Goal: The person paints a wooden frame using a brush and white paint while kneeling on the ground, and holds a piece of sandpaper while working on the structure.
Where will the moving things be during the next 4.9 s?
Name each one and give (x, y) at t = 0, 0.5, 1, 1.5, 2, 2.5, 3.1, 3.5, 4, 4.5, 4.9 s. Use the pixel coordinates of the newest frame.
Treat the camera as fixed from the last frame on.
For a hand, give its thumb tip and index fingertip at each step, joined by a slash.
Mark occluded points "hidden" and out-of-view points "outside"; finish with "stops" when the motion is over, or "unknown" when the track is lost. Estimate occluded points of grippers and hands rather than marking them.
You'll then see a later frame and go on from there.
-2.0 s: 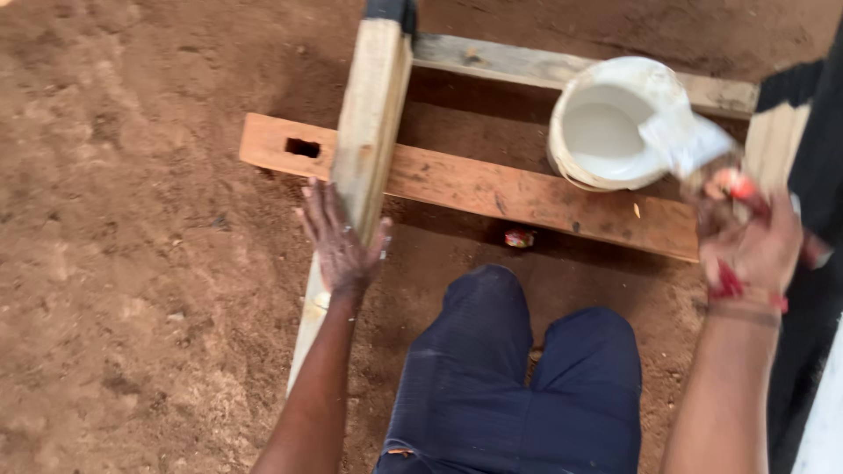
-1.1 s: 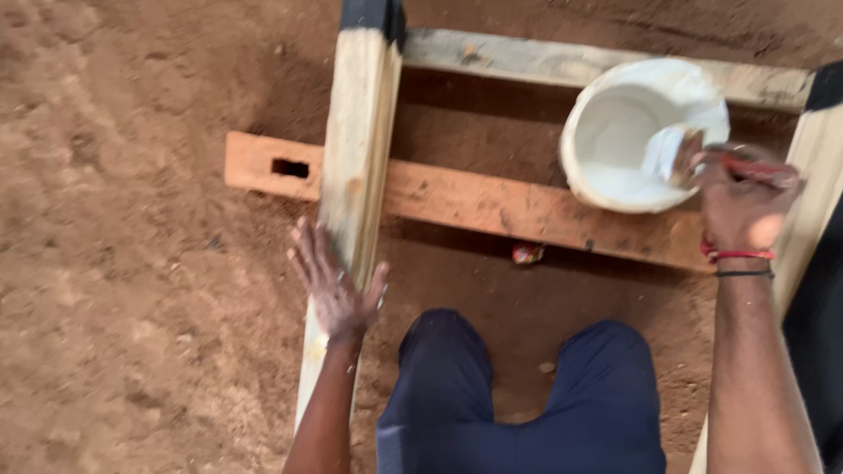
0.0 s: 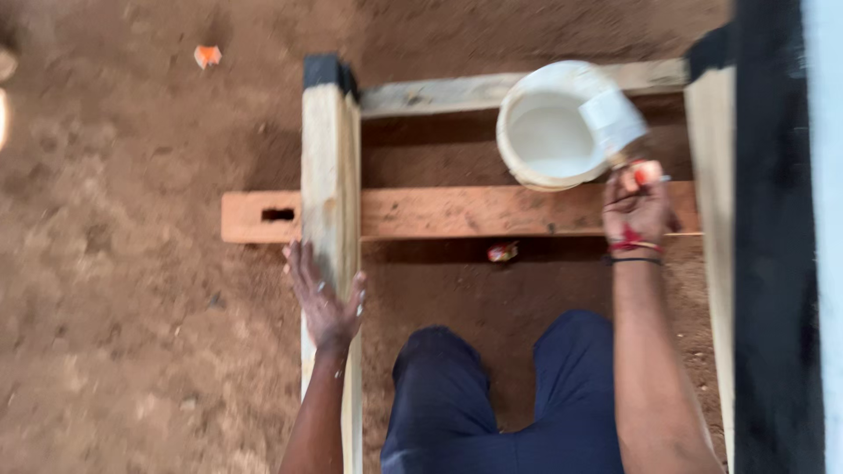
red-handled paintbrush: (628, 154) (494, 157) (292, 143) (320, 145) (312, 114) (313, 139) (303, 162) (317, 214) (278, 82) (293, 274) (293, 299)
left hand: (365, 273)/(307, 241) (361, 271)/(300, 240) (358, 275)/(298, 240) (358, 279)/(299, 244) (359, 281)/(302, 244) (358, 279)/(300, 242) (351, 282)/(294, 244) (293, 302)/(228, 274) (277, 378)/(231, 359) (232, 436)/(180, 421) (261, 425)/(216, 402)
right hand: (660, 169)/(645, 171) (515, 168)/(507, 159) (294, 163)/(279, 133) (320, 146)/(317, 137) (318, 121)/(310, 111) (315, 143)/(305, 128) (302, 159)/(299, 164) (325, 242)/(326, 228) (278, 95)/(291, 85) (308, 286)/(293, 274) (288, 304)/(307, 310)

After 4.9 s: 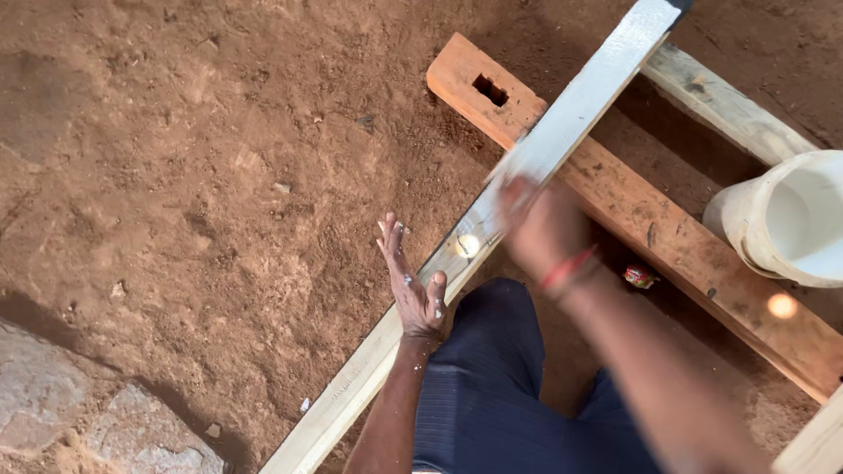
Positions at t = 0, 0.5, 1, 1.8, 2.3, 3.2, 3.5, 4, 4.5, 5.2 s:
red-handled paintbrush: (511, 188) (617, 102) (659, 96) (584, 156) outside (495, 246) (651, 119) (545, 297) (525, 288) (559, 268)
left hand: (441, 273)/(395, 222) (447, 272)/(396, 222) (452, 274)/(400, 224) (459, 271)/(410, 222) (460, 265)/(413, 218) (452, 273)/(410, 220) (456, 271)/(422, 220) (473, 251)/(425, 197) (478, 250)/(434, 198) (474, 248)/(425, 197)
right hand: (507, 189)/(510, 207) (619, 82)/(626, 101) (664, 93)/(657, 96) (578, 158)/(582, 159) outside (494, 264)/(484, 243) (654, 110)/(651, 126) (532, 276)/(526, 274) (535, 288)/(524, 283) (563, 265)/(549, 268)

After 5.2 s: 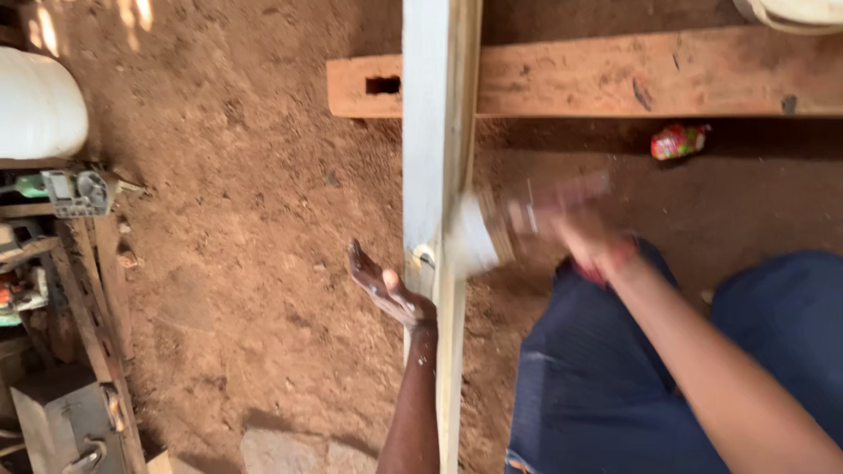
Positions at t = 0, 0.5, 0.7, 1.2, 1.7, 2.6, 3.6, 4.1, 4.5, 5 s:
red-handled paintbrush: (516, 220) (509, 267) (499, 70) (485, 190) (549, 30) outside outside outside outside outside
left hand: (385, 277)/(346, 247) (385, 279)/(347, 247) (389, 271)/(352, 244) (388, 280)/(351, 243) (391, 270)/(357, 240) (394, 266)/(359, 241) (390, 273)/(357, 244) (391, 275)/(364, 244) (396, 258)/(362, 239) (398, 251)/(364, 237)
right hand: (516, 216)/(508, 225) (509, 247)/(502, 246) (492, 65)/(513, 52) (477, 206)/(467, 190) outside outside outside outside outside outside

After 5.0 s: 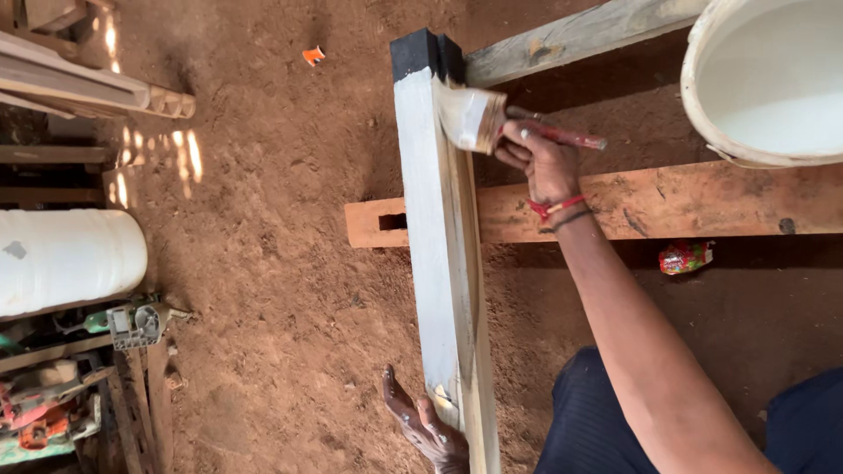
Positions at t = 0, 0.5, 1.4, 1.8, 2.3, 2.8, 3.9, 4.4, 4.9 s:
red-handled paintbrush: (504, 125) (500, 122) (526, 93) (537, 166) (515, 355) (534, 432) (474, 162) (469, 115) (494, 342)
left hand: (417, 393)/(385, 371) (417, 398)/(386, 376) (421, 398)/(382, 374) (418, 401)/(384, 371) (414, 404)/(378, 369) (415, 418)/(380, 381) (410, 407)/(379, 373) (406, 411)/(375, 377) (417, 411)/(383, 377)
right hand: (517, 126)/(516, 119) (516, 116)/(513, 110) (531, 96)/(530, 93) (541, 149)/(533, 147) (579, 403)/(534, 349) (520, 412)/(521, 407) (463, 149)/(470, 145) (476, 110)/(478, 116) (485, 344)/(486, 345)

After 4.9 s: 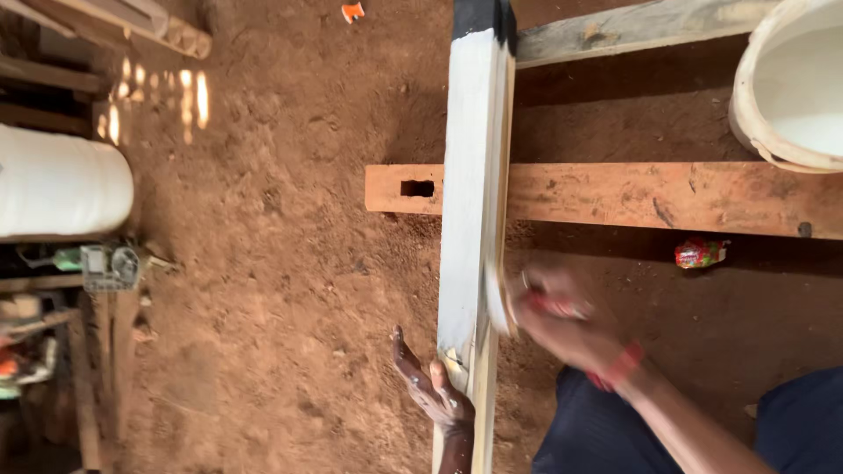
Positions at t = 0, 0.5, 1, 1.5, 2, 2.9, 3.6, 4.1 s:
red-handled paintbrush: (520, 299) (553, 181) (573, 167) (555, 215) outside (693, 251) (539, 200) (557, 350)
left hand: (433, 361)/(394, 331) (437, 356)/(396, 332) (440, 353)/(396, 327) (439, 354)/(402, 332) (435, 358)/(398, 332) (437, 355)/(399, 331) (444, 347)/(401, 322) (449, 341)/(404, 322)
right hand: (513, 300)/(510, 302) (544, 192)/(543, 190) (597, 155)/(580, 160) (546, 198)/(541, 205) outside (722, 255)/(710, 256) (571, 179)/(562, 187) (558, 318)/(557, 326)

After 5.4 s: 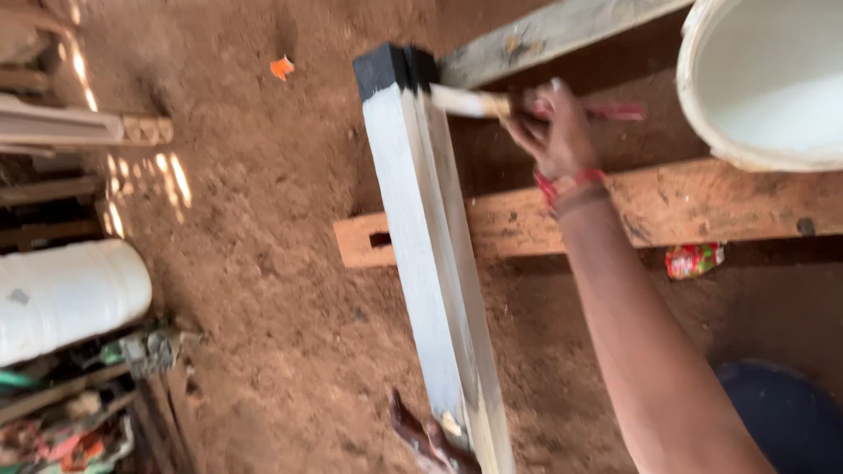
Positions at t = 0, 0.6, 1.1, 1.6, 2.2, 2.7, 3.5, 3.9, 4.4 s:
red-handled paintbrush: (516, 105) (514, 101) (519, 131) (486, 141) (507, 82) (516, 269) (533, 302) (546, 445) (557, 308)
right hand: (552, 85)/(529, 100) (544, 78)/(528, 95) (536, 111)/(525, 126) (505, 126)/(499, 134) (540, 54)/(525, 71) (524, 199)/(517, 208) (549, 270)/(543, 278) (573, 442)/(564, 457) (595, 304)/(587, 326)

